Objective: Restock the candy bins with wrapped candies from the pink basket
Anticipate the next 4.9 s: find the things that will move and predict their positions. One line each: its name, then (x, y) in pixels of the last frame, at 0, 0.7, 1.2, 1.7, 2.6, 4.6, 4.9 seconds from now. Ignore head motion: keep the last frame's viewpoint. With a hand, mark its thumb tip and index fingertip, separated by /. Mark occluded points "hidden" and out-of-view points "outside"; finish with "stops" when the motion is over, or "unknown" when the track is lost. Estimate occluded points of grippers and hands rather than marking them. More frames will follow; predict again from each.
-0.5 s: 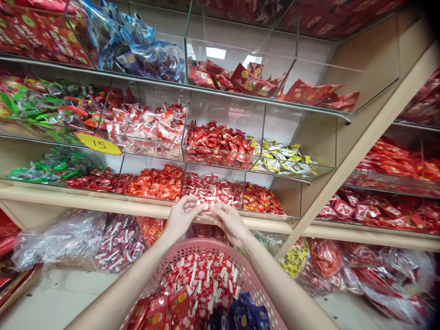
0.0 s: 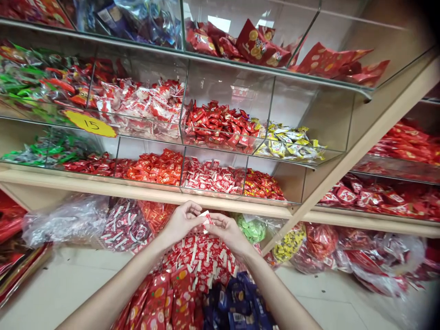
red and white wrapped candy: (205, 218) (207, 234) (210, 238) (221, 278) hidden hidden hidden
left hand: (208, 218)/(201, 211) (207, 227)/(206, 228) (210, 229)/(207, 231) (206, 217)/(202, 221) (201, 216)/(201, 221) unknown
right hand: (206, 226)/(204, 216) (198, 241)/(201, 230) (210, 245)/(203, 231) (229, 286)/(220, 278) (224, 284)/(222, 275) (228, 191)/(224, 185) (221, 227)/(218, 221)

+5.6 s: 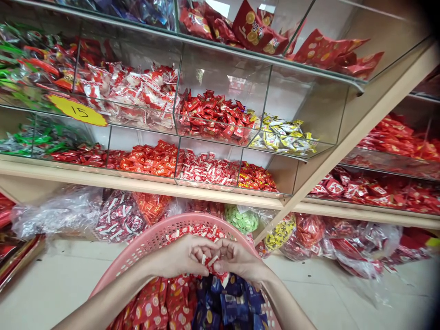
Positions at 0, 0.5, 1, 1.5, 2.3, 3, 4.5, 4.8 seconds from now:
red and white wrapped candy: (212, 260) (211, 265) (213, 246) (212, 245) hidden hidden hidden hidden
left hand: (212, 275)/(223, 252) (215, 282)/(224, 267) (214, 257)/(215, 247) (214, 253)/(217, 241) (210, 266)/(210, 261) (210, 264)/(213, 246) (210, 171)/(212, 171) (201, 167)/(204, 168)
right hand: (216, 269)/(213, 254) (214, 266)/(214, 256) (219, 248)/(213, 241) (220, 246)/(216, 243) (235, 230)/(233, 228) (236, 230)/(232, 229) (234, 231)/(230, 231) (223, 200)/(219, 197)

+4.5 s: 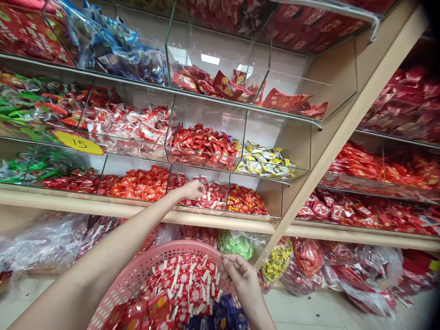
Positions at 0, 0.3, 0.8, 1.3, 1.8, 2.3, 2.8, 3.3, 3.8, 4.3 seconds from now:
red and white wrapped candy: hidden hidden hidden hidden hidden hidden hidden (204, 196) (193, 199) (186, 219)
left hand: (202, 195)/(204, 195) (193, 192)/(196, 192) (172, 210)/(180, 204) (168, 215)/(176, 207) (169, 215)/(177, 208) (168, 214)/(177, 210) (169, 215)/(177, 211) (169, 215)/(177, 211) (172, 209)/(176, 205) (182, 217)/(183, 221)
right hand: (224, 261)/(220, 262) (212, 227)/(209, 223) (204, 197)/(202, 199) (200, 191)/(204, 194) (198, 192)/(201, 199) (200, 191)/(203, 196) (188, 206)/(196, 209) (200, 200)/(202, 200) (187, 205)/(197, 202) (181, 227)/(186, 227)

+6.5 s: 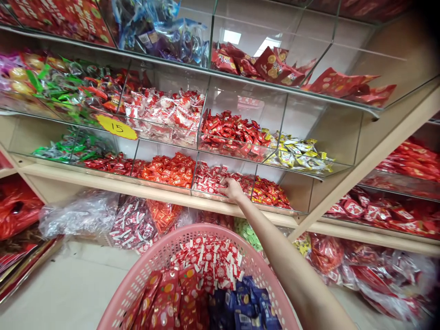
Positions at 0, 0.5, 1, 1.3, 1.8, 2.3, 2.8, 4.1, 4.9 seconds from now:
red and white wrapped candy: hidden (224, 182) (228, 175) (202, 234) (197, 255) (200, 267) hidden hidden hidden
right hand: (220, 190)/(221, 187) (221, 186)/(222, 182) (228, 180)/(231, 176) (201, 238)/(199, 231) (198, 265)/(196, 257) (203, 273)/(201, 267) (200, 254)/(198, 247) (212, 239)/(212, 229) (219, 188)/(211, 187)

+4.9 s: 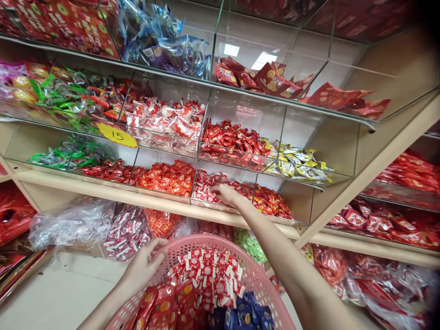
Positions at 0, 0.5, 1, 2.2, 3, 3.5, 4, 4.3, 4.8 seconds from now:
red and white wrapped candy: hidden hidden hidden hidden hidden (214, 187) (196, 254) (200, 247) hidden
right hand: (218, 196)/(211, 195) (215, 196)/(215, 195) (217, 203)/(219, 202) (208, 201)/(212, 195) (210, 201)/(210, 193) (212, 196)/(207, 191) (202, 261)/(190, 255) (200, 258)/(195, 246) (204, 259)/(206, 248)

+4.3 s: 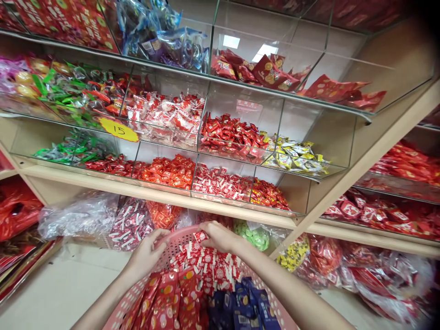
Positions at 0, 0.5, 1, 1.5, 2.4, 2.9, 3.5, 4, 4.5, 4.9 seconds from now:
red and white wrapped candy: hidden hidden hidden hidden hidden hidden (213, 187) (213, 192) (218, 295) (218, 312)
left hand: (169, 238)/(170, 236) (168, 239)/(170, 236) (169, 238)/(171, 235) (170, 239)/(171, 236) (168, 239)/(170, 236) (168, 238)/(170, 236) (169, 237)/(170, 236) (167, 230)/(169, 224) unknown
right hand: (201, 246)/(196, 235) (205, 247)/(206, 237) (218, 240)/(219, 235) (223, 254)/(225, 250) (225, 186)/(224, 184) (218, 192)/(215, 189) (212, 193)/(211, 194) (212, 192)/(211, 193) (217, 290)/(210, 286) (219, 308)/(211, 304)

